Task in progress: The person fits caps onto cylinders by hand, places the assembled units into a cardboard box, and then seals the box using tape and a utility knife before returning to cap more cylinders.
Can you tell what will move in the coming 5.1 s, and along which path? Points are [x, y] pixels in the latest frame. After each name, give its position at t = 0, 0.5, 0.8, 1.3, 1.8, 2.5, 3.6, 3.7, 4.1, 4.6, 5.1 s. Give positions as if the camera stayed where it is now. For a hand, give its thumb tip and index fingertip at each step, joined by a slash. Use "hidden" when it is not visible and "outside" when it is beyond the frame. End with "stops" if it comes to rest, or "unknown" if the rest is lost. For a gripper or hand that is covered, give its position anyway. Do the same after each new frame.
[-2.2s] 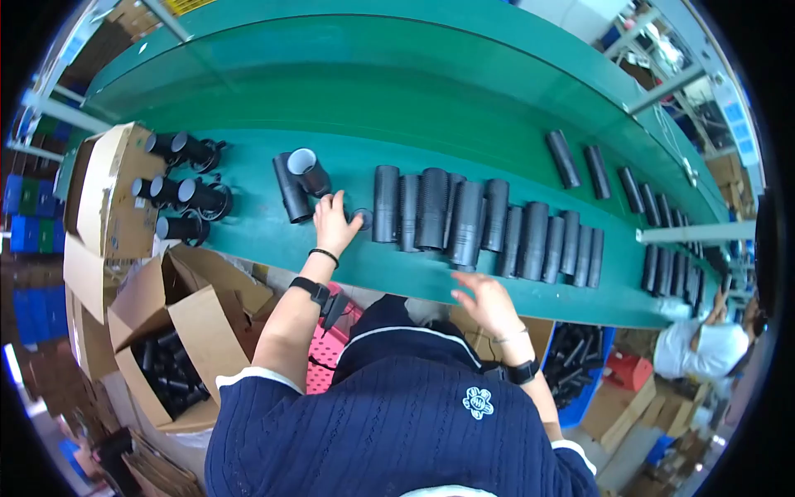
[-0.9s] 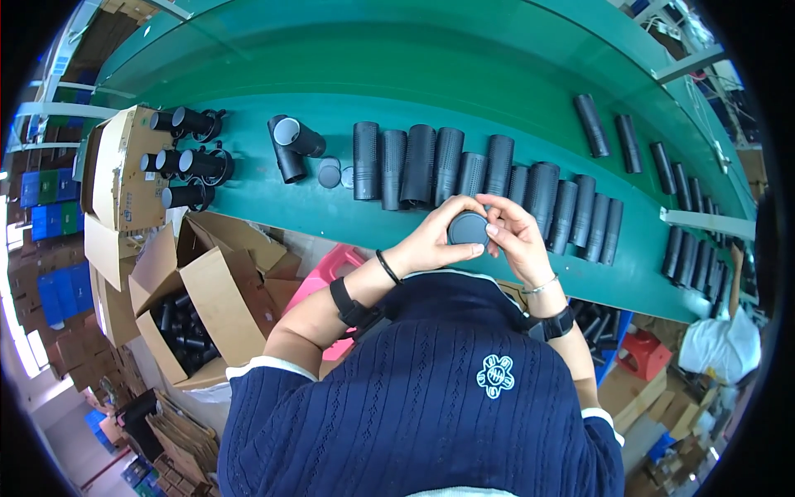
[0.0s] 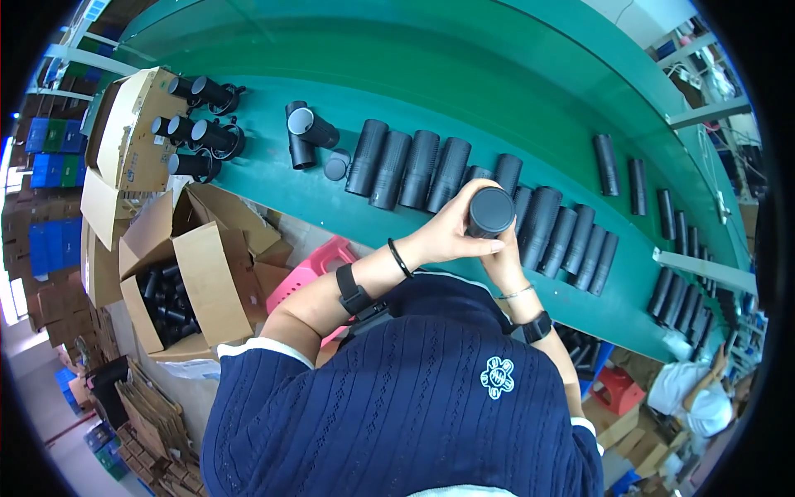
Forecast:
black ribbed cylinder: [489, 214] [503, 223] [493, 215] [517, 199] [573, 131] stops
black ribbed cylinder: [478, 175] [478, 175] [478, 175] [478, 175] [465, 221] [478, 222] [473, 226] [471, 225] [466, 231] [571, 141] [593, 139]
black ribbed cylinder: [507, 174] [507, 174] [507, 174] [507, 174] [507, 174] [507, 174] [507, 174] [507, 174] [507, 174] [507, 174] [495, 191]
left hand: [498, 247]/[503, 191] [511, 246]/[519, 206] [481, 234]/[499, 196] [476, 211]/[492, 180] [487, 193]/[477, 159] [490, 233]/[485, 200] [473, 246]/[479, 208] [472, 247]/[476, 209] [466, 254]/[472, 217] [495, 168]/[480, 148] [493, 204]/[497, 160]
right hand: [473, 238]/[495, 199] [492, 218]/[499, 195] [497, 229]/[503, 192] [518, 226]/[517, 188] [558, 143]/[581, 134] [502, 205]/[495, 198] [466, 245]/[477, 201] [464, 247]/[476, 203] [460, 258]/[471, 210] [564, 161]/[581, 147] [559, 141]/[576, 124]

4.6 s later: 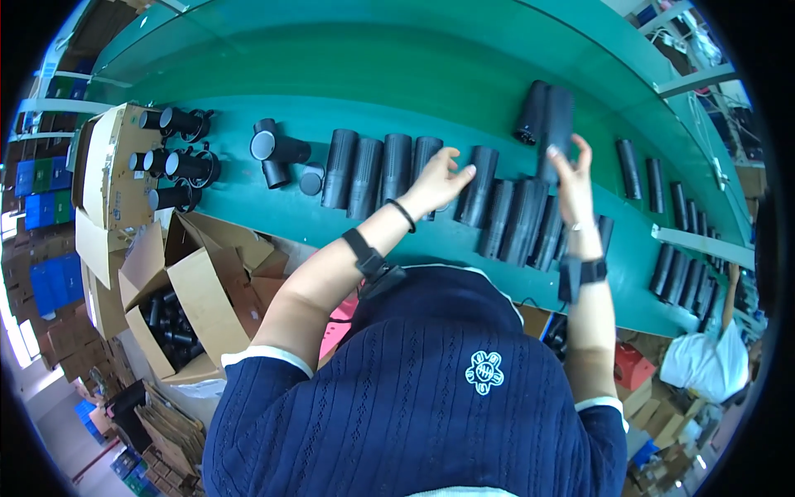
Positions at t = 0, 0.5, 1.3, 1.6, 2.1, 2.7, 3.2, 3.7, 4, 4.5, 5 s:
black ribbed cylinder: [555, 132] [581, 124] [583, 152] stops
black ribbed cylinder: [477, 186] [475, 193] [480, 233] [481, 235] [471, 234] [460, 237] [451, 245] [450, 245] [451, 246] [444, 255] [451, 249]
left hand: [476, 167]/[459, 145] [478, 202]/[479, 155] [474, 259]/[488, 218] [476, 258]/[486, 214] [472, 259]/[470, 221] [462, 262]/[464, 218] [453, 267]/[460, 223] [455, 264]/[452, 225] [453, 264]/[453, 229] [451, 276]/[451, 234] [454, 270]/[457, 224]
right hand: [549, 153]/[568, 135] [545, 128]/[562, 108] [492, 222]/[491, 217] [483, 231]/[494, 217] [472, 254]/[477, 215] [458, 256]/[467, 214] [447, 270]/[458, 217] [448, 262]/[457, 219] [447, 265]/[459, 223] [455, 265]/[455, 232] [455, 258]/[459, 225]

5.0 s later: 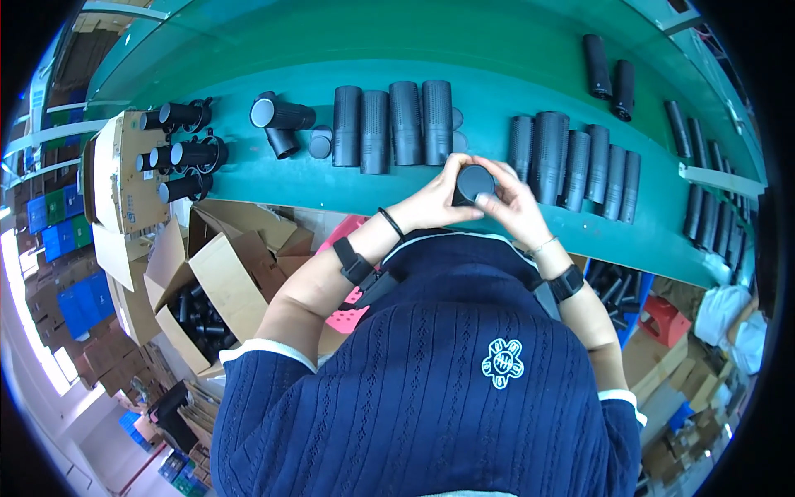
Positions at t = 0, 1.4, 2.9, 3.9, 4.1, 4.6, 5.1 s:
black ribbed cylinder: [473, 186] [472, 187] [483, 174] [469, 177] [463, 179] stops
left hand: [481, 212]/[476, 161] [476, 209]/[472, 169] [484, 192]/[486, 154] [479, 205]/[470, 159] stops
right hand: [480, 197]/[478, 161] [467, 213]/[478, 160] [477, 189]/[487, 149] [472, 201]/[475, 150] [461, 206]/[467, 152] [463, 212]/[467, 162] [469, 222]/[477, 167]

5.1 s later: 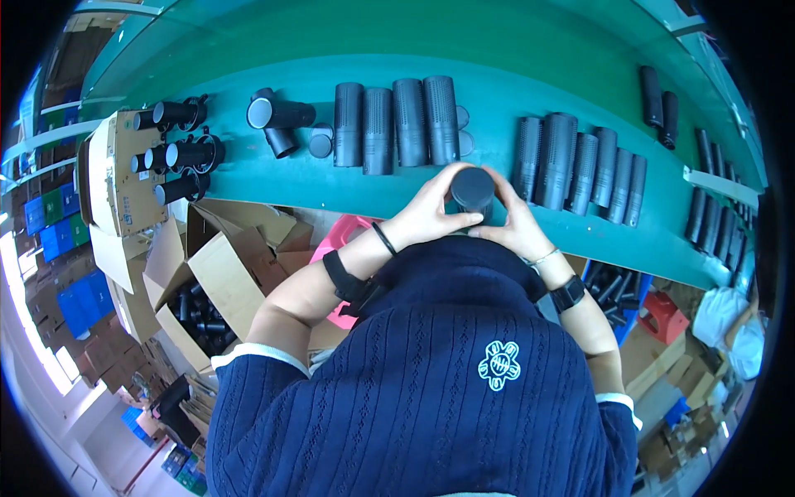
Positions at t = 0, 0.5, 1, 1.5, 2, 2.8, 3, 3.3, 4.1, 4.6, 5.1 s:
black ribbed cylinder: [471, 194] [499, 183] [503, 177] [600, 110] [604, 69] [635, 77] stops
black ribbed cylinder: [556, 160] [556, 160] [556, 160] [556, 160] [545, 152] [502, 183] [494, 185] [493, 162] [580, 48] [646, 50] [646, 50]
black ribbed cylinder: [528, 157] [528, 157] [528, 157] [528, 157] [528, 157] [528, 157] [528, 157] [528, 157] [536, 148] [533, 168] [518, 83]
left hand: [479, 214]/[478, 171] [500, 205]/[505, 161] [504, 199]/[504, 160] [557, 122]/[524, 100] [538, 187]/[544, 140] [501, 215]/[507, 168] [499, 211]/[504, 163] [465, 157]/[491, 132] [526, 176]/[531, 132] [529, 200]/[532, 150] [473, 83]/[474, 80]
right hand: [473, 228]/[482, 172] [512, 186]/[506, 152] [509, 178]/[500, 155] [584, 148]/[606, 116] [593, 88]/[613, 76] [510, 192]/[507, 167] [503, 187]/[496, 168] [507, 188]/[507, 131] [572, 73]/[585, 51] [536, 170]/[536, 157] [509, 125]/[522, 79]

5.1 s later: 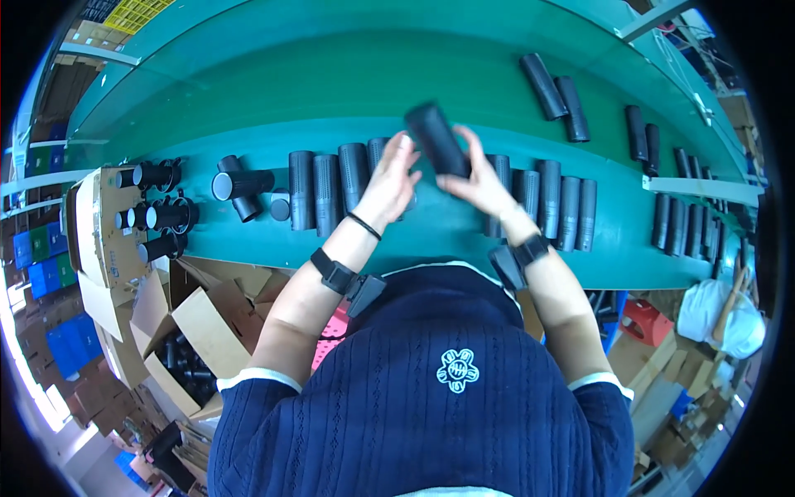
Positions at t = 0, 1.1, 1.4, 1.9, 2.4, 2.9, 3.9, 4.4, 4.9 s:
black ribbed cylinder: [439, 142] [456, 83] stops
black ribbed cylinder: [497, 186] [463, 211] [454, 220] [447, 218] [442, 208] [443, 207] [446, 212] [454, 214] [448, 225]
round black cap: hidden [472, 210] [457, 219] [450, 218] [449, 195] [451, 199] [452, 206] [460, 209] [464, 223]
left hand: [404, 144]/[409, 138] [468, 236]/[473, 187] [462, 244]/[466, 203] [451, 240]/[456, 197] [454, 221]/[453, 183] [457, 221]/[457, 188] [455, 234]/[450, 195] [458, 230]/[458, 190] [460, 245]/[450, 214]
right hand: [443, 178]/[455, 129] [481, 209]/[474, 185] [465, 226]/[459, 200] [460, 229]/[458, 199] [467, 195]/[456, 180] [465, 199]/[460, 189] [441, 231]/[451, 184] [447, 229]/[458, 190] [473, 232]/[466, 204]

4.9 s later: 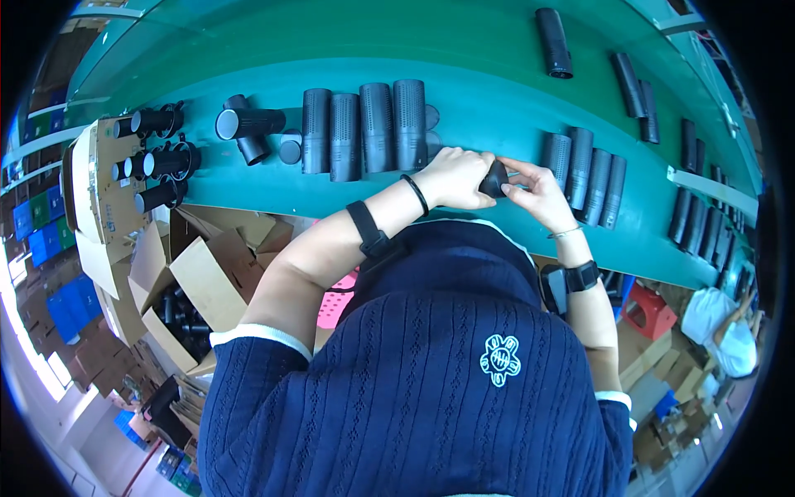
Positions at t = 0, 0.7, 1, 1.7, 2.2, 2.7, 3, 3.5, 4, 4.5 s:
black ribbed cylinder: [478, 179] [448, 191] [442, 193] [436, 198] [472, 179] [461, 170] [435, 182] [426, 187] [436, 186] [412, 183]
round black cap: [496, 179] [491, 196] [490, 194] [485, 198] [478, 157] [479, 167] [476, 178] [478, 188] [502, 162] [500, 158]
left hand: [489, 202]/[481, 168] [477, 211]/[477, 182] [470, 212]/[470, 185] [468, 220]/[470, 189] [485, 188]/[479, 153] [481, 190]/[466, 158] [471, 193]/[463, 169] [461, 199]/[461, 179] [460, 202]/[455, 171] [438, 195]/[424, 151]
right hand: [505, 190]/[499, 159] [506, 198]/[497, 182] [493, 207]/[482, 180] [495, 206]/[486, 192] [475, 199]/[480, 145] [492, 195]/[485, 147] [485, 184]/[476, 158] [484, 196]/[477, 173] [504, 159]/[491, 145] [450, 109]/[453, 106]

